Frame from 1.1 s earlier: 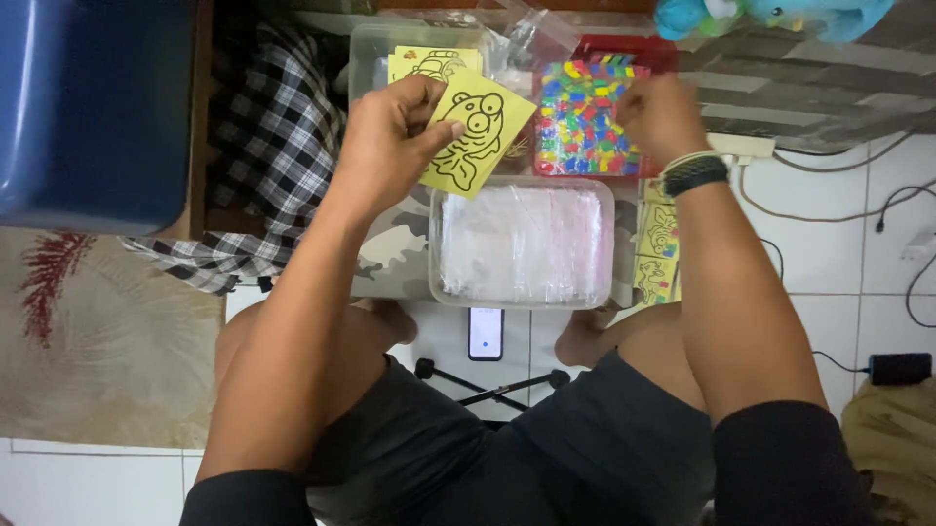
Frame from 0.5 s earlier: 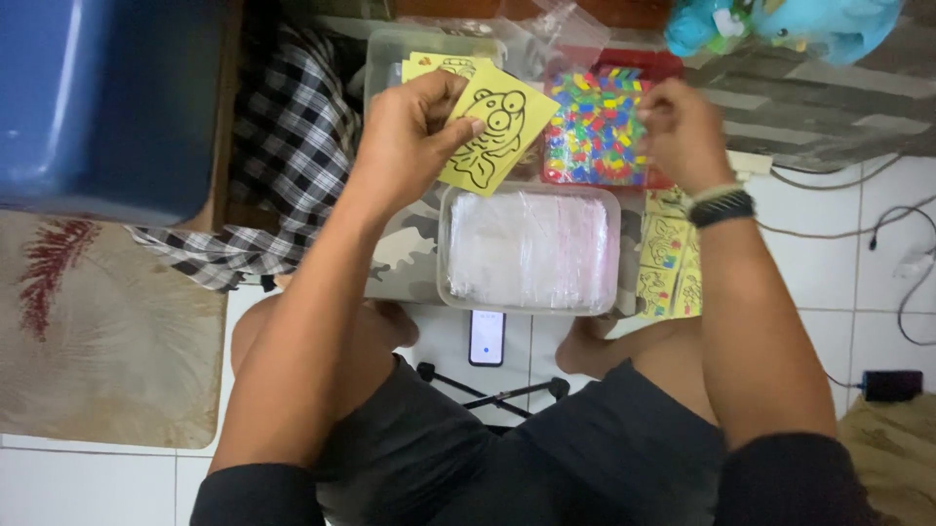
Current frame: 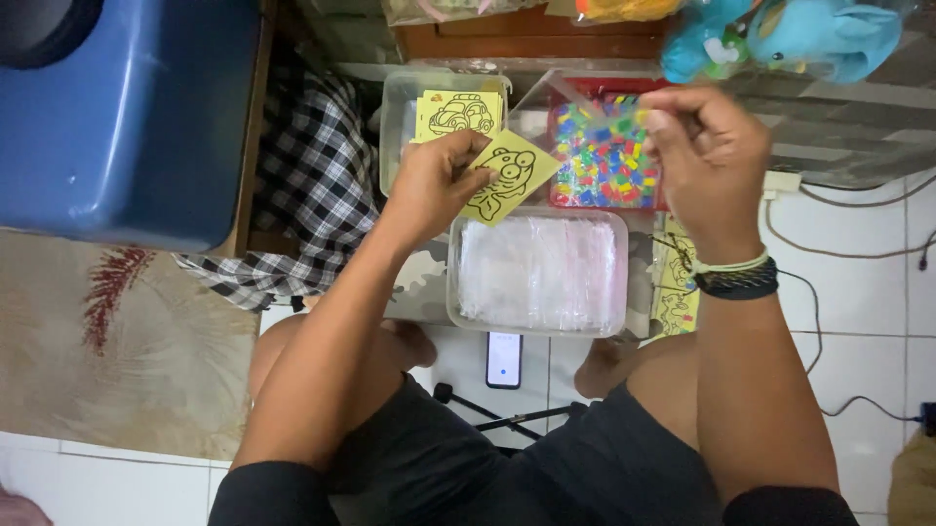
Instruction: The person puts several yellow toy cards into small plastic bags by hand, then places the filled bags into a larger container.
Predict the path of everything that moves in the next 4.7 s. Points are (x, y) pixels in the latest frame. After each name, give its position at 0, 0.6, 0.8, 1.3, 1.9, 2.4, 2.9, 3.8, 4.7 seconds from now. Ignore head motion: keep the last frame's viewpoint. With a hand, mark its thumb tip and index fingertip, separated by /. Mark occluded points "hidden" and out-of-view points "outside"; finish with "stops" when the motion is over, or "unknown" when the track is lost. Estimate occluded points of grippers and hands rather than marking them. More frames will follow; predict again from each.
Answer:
yellow fish card in clear plastic bag: (507, 175) (520, 190) (523, 195) (520, 177) (530, 171) (530, 184) (525, 190) (518, 173) (518, 174)
bunch of small colorful plastic pieces: (626, 120) (574, 151) (554, 172) (536, 184) (539, 187) (538, 202) (535, 209) (532, 191) (535, 187)
left hand: (486, 177)/(488, 160) (501, 195)/(501, 181) (506, 200)/(509, 182) (506, 180)/(505, 163) (511, 172)/(510, 160) (522, 164)/(524, 150) (507, 151)/(510, 118) (508, 155)/(514, 128) (490, 152)/(497, 138)
right hand: (652, 119)/(650, 103) (593, 155)/(591, 136) (574, 167)/(578, 143) (603, 135)/(602, 109) (590, 145)/(593, 131) (569, 140)/(571, 143) (558, 143)/(561, 148) (576, 131)/(601, 79) (562, 150)/(563, 136)

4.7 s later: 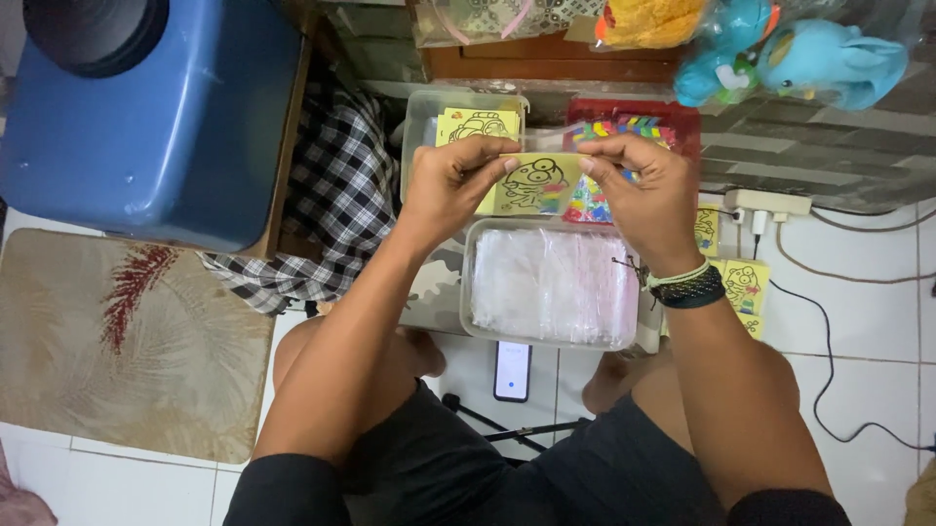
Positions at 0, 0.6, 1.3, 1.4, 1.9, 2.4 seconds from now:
yellow fish card in clear plastic bag: (535, 183) (536, 181) (555, 172) (561, 171) (648, 180) (743, 228)
bunch of small colorful plastic pieces: (551, 196) (551, 191) (567, 196) (574, 197) (669, 208) hidden
left hand: (510, 161)/(517, 148) (513, 162)/(514, 153) (519, 165)/(516, 155) (524, 167)/(520, 156) (551, 215)/(555, 208) (489, 275)/(502, 250)
right hand: (578, 160)/(580, 148) (576, 163)/(580, 157) (596, 169)/(603, 159) (602, 168)/(609, 162) (705, 184)/(710, 176) (779, 244)/(784, 245)

